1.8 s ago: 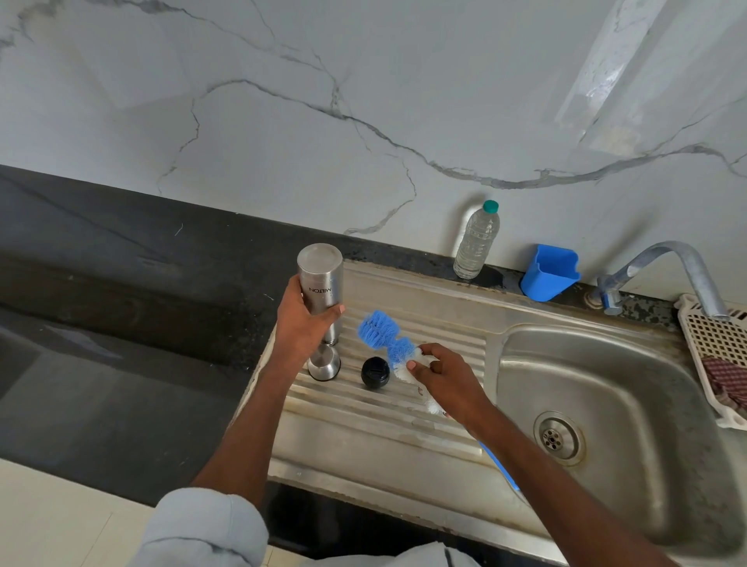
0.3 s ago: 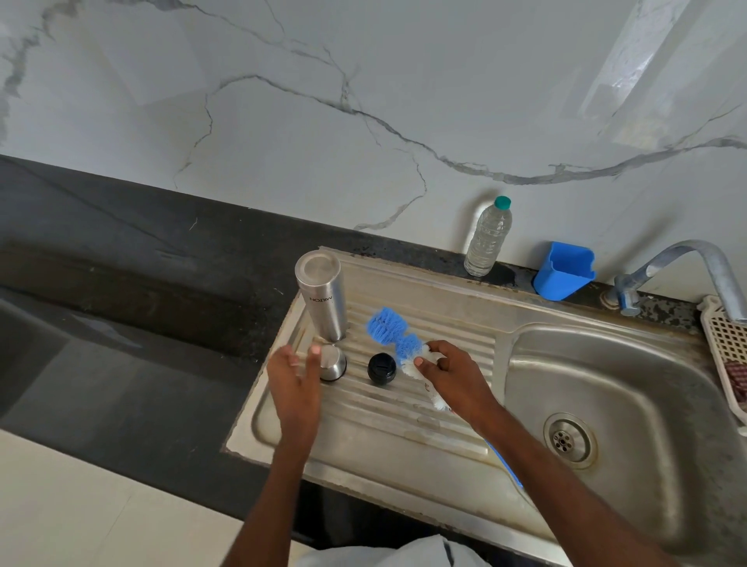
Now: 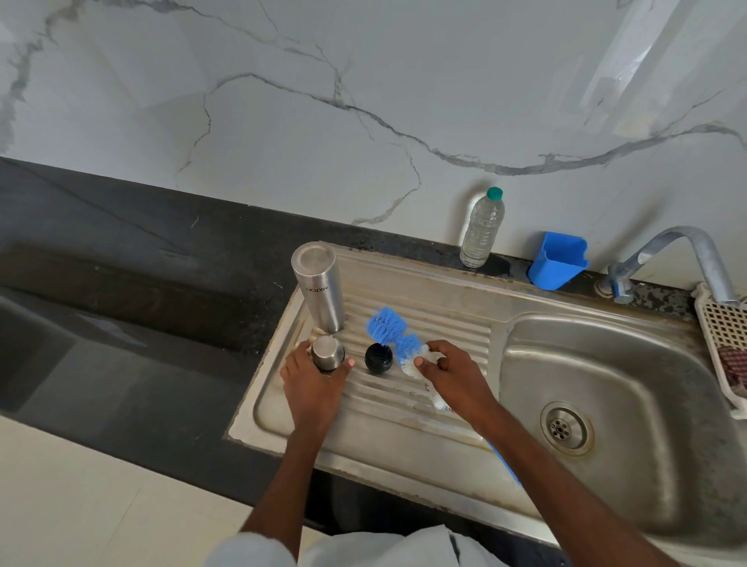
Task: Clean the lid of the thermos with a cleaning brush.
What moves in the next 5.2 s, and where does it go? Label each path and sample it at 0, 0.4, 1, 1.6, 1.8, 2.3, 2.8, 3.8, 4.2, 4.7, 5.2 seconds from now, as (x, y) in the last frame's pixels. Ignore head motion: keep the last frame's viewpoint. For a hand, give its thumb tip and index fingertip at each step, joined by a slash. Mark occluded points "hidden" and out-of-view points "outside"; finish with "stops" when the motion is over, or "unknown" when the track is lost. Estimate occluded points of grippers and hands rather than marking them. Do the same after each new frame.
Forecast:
steel thermos cup lid: (328, 353) (352, 356) (499, 324) (551, 288) (554, 301) (558, 318) (565, 312) (549, 324) (559, 325) (568, 308) (540, 307)
blue and white bottle brush: (419, 361) (449, 382) (547, 369) (599, 336) (585, 350) (598, 361) (613, 363) (602, 368) (616, 374) (603, 359) (585, 355)
left hand: (353, 362)/(316, 349) (348, 357)/(348, 346) (459, 286)/(490, 300) (545, 251)/(538, 269) (566, 275)/(554, 273) (561, 277)/(539, 314) (551, 298)/(547, 309) (564, 303)/(541, 312) (568, 308)/(541, 309) (557, 311)/(548, 299) (539, 283)/(534, 298)
right hand: (417, 358)/(419, 347) (449, 384)/(446, 359) (550, 366)/(549, 349) (594, 337)/(604, 317) (589, 341)/(588, 329) (593, 370)/(604, 347) (606, 358)/(622, 339) (590, 377)/(605, 353) (605, 379)/(620, 358) (603, 355)/(614, 336) (579, 348)/(590, 328)

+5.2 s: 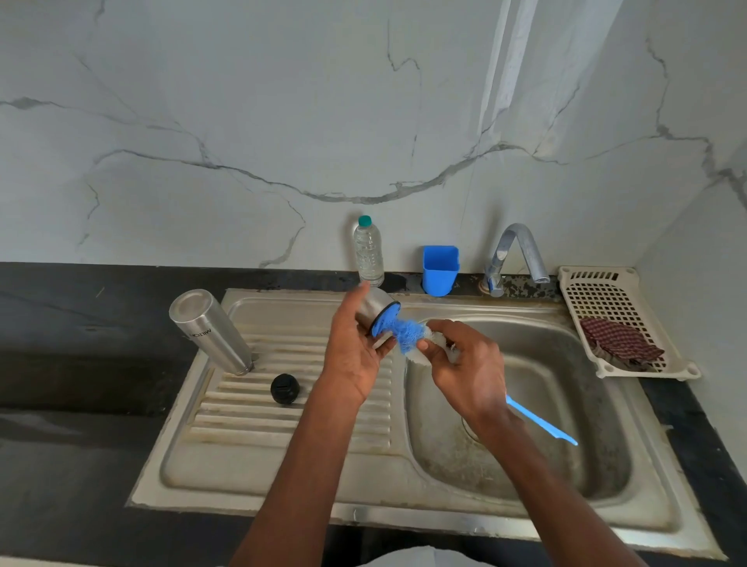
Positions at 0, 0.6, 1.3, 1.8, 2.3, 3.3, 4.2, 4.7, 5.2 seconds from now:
steel thermos cup lid: (378, 311) (371, 320) (350, 303) (376, 307) (393, 309) (415, 313) (419, 313) (425, 303) (428, 304)
blue and white bottle brush: (428, 346) (426, 358) (457, 375) (472, 340) (438, 343) (453, 354) (460, 365) (474, 378) (469, 370)
left hand: (377, 291)/(381, 304) (394, 310)/(390, 320) (380, 314)/(358, 294) (369, 289)/(375, 291) (368, 280)/(397, 290) (381, 278)/(418, 288) (382, 282)/(433, 299) (375, 276)/(426, 293) (418, 307)/(423, 305)
right hand: (423, 341)/(429, 321) (422, 348)/(425, 343) (457, 359)/(456, 368) (456, 338)/(476, 326) (429, 349)/(437, 318) (453, 363)/(450, 332) (460, 370)/(453, 341) (469, 378)/(463, 348) (472, 380)/(460, 342)

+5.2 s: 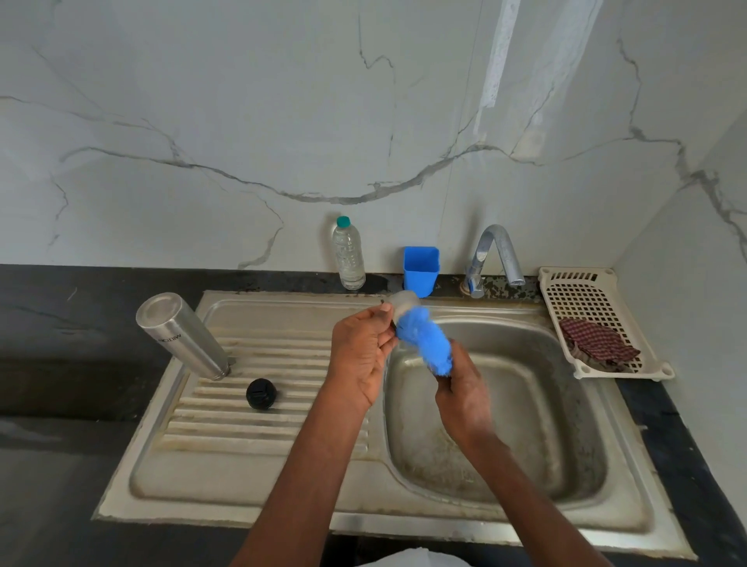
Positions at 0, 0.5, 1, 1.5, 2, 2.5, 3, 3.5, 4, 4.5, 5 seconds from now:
steel thermos cup lid: (402, 307) (398, 312) (395, 310) (384, 282) (380, 304) (395, 300) (394, 297) (407, 302) (403, 305) (397, 316) (399, 295)
blue and white bottle brush: (445, 374) (441, 375) (441, 382) (434, 367) (430, 372) (440, 359) (443, 369) (443, 378) (449, 366) (449, 380) (432, 368)
left hand: (391, 311)/(397, 309) (387, 310)/(396, 312) (393, 317)/(398, 314) (378, 295)/(376, 288) (359, 288)/(379, 313) (373, 288)/(404, 290) (345, 277)/(389, 283) (352, 278)/(402, 294) (395, 310)/(404, 305) (375, 296)/(389, 304) (387, 306)/(395, 306)
right hand: (448, 383)/(436, 346) (442, 380)/(431, 347) (434, 380)/(427, 351) (421, 367)/(422, 336) (422, 368)/(415, 343) (434, 362)/(431, 333) (436, 367)/(432, 340) (436, 372)/(430, 342) (448, 365)/(439, 334) (444, 373)/(437, 344) (434, 372)/(421, 343)

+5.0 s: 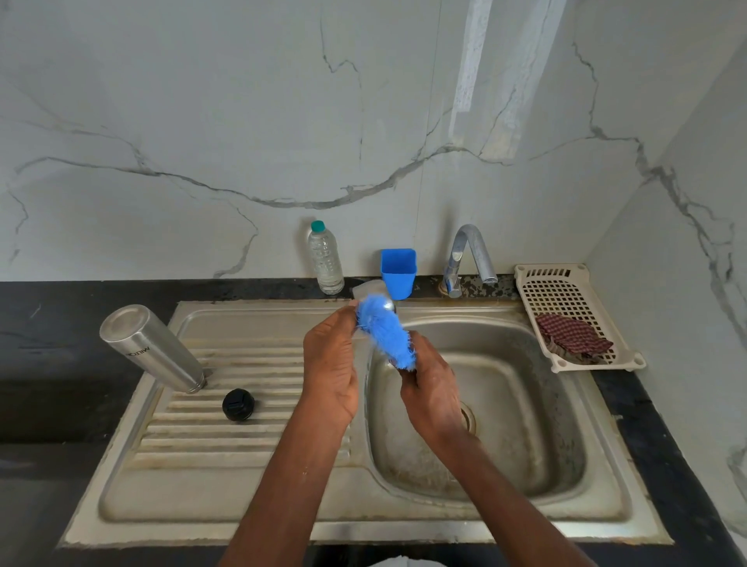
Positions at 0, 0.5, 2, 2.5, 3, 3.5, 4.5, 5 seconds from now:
steel thermos cup lid: (372, 297) (370, 321) (356, 322) (343, 329) (339, 323) (345, 321) (349, 331) (344, 337)
blue and white bottle brush: (410, 369) (419, 379) (404, 381) (405, 365) (399, 370) (405, 358) (409, 360) (417, 338)
left hand: (360, 308)/(368, 308) (362, 317)/(364, 314) (343, 317)/(357, 311) (317, 314)/(335, 313) (318, 313)/(338, 315) (322, 309)/(339, 316) (334, 334)/(341, 339) (323, 332)/(329, 338)
right hand: (413, 373)/(397, 344) (418, 374)/(404, 342) (388, 372)/(387, 342) (389, 362)/(391, 336) (386, 365)/(390, 338) (389, 359)/(391, 340) (394, 354)/(403, 360) (393, 345)/(405, 355)

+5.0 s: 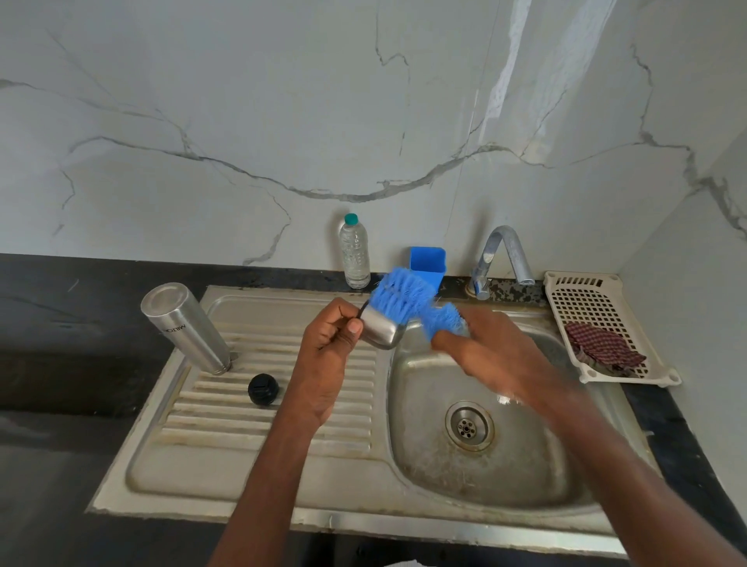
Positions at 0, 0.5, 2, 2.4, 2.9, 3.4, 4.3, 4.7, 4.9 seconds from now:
steel thermos cup lid: (381, 326) (381, 319) (353, 315) (353, 324) (339, 341) (257, 349) (259, 355) stops
blue and white bottle brush: (455, 332) (434, 358) (395, 377) (391, 384) (378, 395) (361, 400) (351, 391) (357, 395) (361, 391)
left hand: (359, 320)/(366, 327) (360, 312)/(375, 307) (339, 292)/(357, 290) (359, 297)/(359, 303) (338, 315)/(347, 330) (272, 345)/(251, 332) (273, 363)/(260, 347) (267, 372)/(250, 353) (276, 384)/(247, 380)
right hand: (431, 338)/(442, 348) (418, 351)/(424, 349) (384, 338)/(377, 354) (377, 347)/(375, 358) (360, 370)/(354, 376) (343, 376)/(345, 398) (332, 372)/(331, 388) (337, 371)/(337, 386) (344, 370)/(343, 383)

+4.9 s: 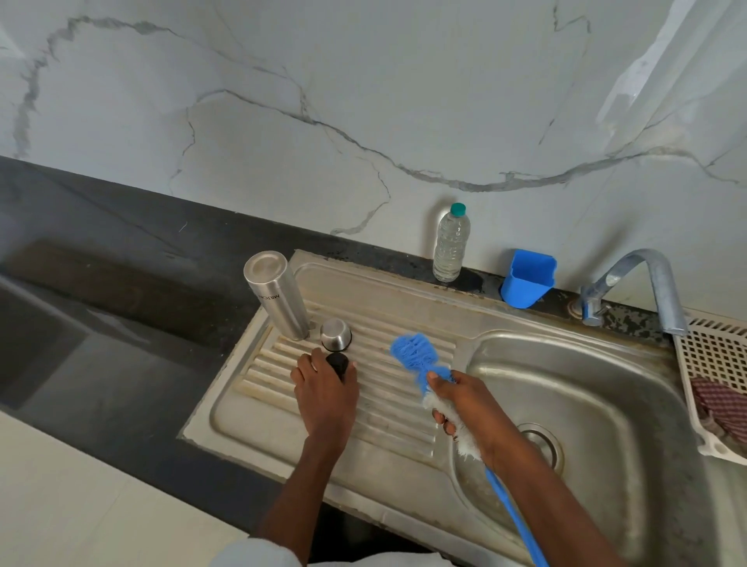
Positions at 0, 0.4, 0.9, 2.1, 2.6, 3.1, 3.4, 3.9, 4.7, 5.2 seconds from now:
black thermos stopper: (338, 364) (361, 367) (487, 374) (481, 380) (487, 358) (480, 361) (475, 352) (471, 355) (490, 347) (491, 346)
blue and white bottle brush: (441, 403) (467, 417) (547, 417) (526, 424) (540, 431) (529, 411) (519, 417) (518, 415) (529, 396) (535, 412)
left hand: (351, 367)/(324, 356) (386, 369)/(376, 355) (462, 356)/(480, 367) (461, 354)/(473, 375) (469, 344)/(475, 362) (465, 346)/(479, 367) (488, 339)/(503, 347) (453, 350)/(470, 367) (458, 330)/(474, 341) (470, 341)/(470, 334)
right hand: (427, 378)/(423, 390) (459, 386)/(452, 395) (527, 403)/(547, 380) (526, 422)/(528, 393) (525, 412)/(536, 393) (516, 399)/(528, 378) (501, 412)/(508, 388) (505, 403)/(517, 372) (515, 386)/(535, 355) (528, 393)/(547, 360)

